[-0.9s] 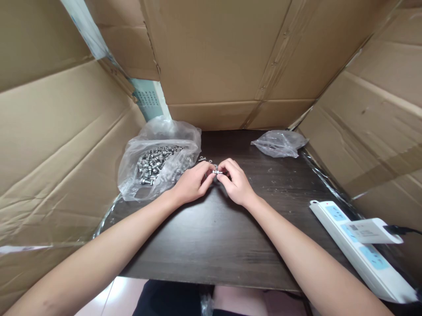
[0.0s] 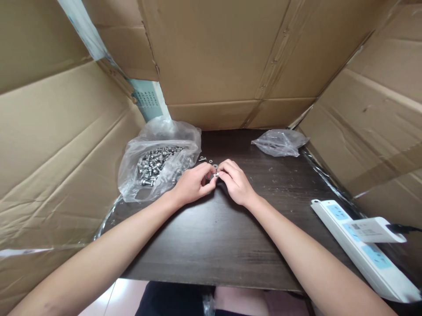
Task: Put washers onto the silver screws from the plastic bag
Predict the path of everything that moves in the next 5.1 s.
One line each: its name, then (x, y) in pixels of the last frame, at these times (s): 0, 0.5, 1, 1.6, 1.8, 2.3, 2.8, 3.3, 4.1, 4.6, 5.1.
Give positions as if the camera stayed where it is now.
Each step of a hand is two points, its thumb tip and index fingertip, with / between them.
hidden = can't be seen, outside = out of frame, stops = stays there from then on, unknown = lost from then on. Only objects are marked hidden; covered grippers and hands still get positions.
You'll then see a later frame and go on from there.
left hand: (214, 179)/(214, 177) (214, 181)/(214, 178) (212, 180)/(212, 178) (211, 181)/(210, 180) stops

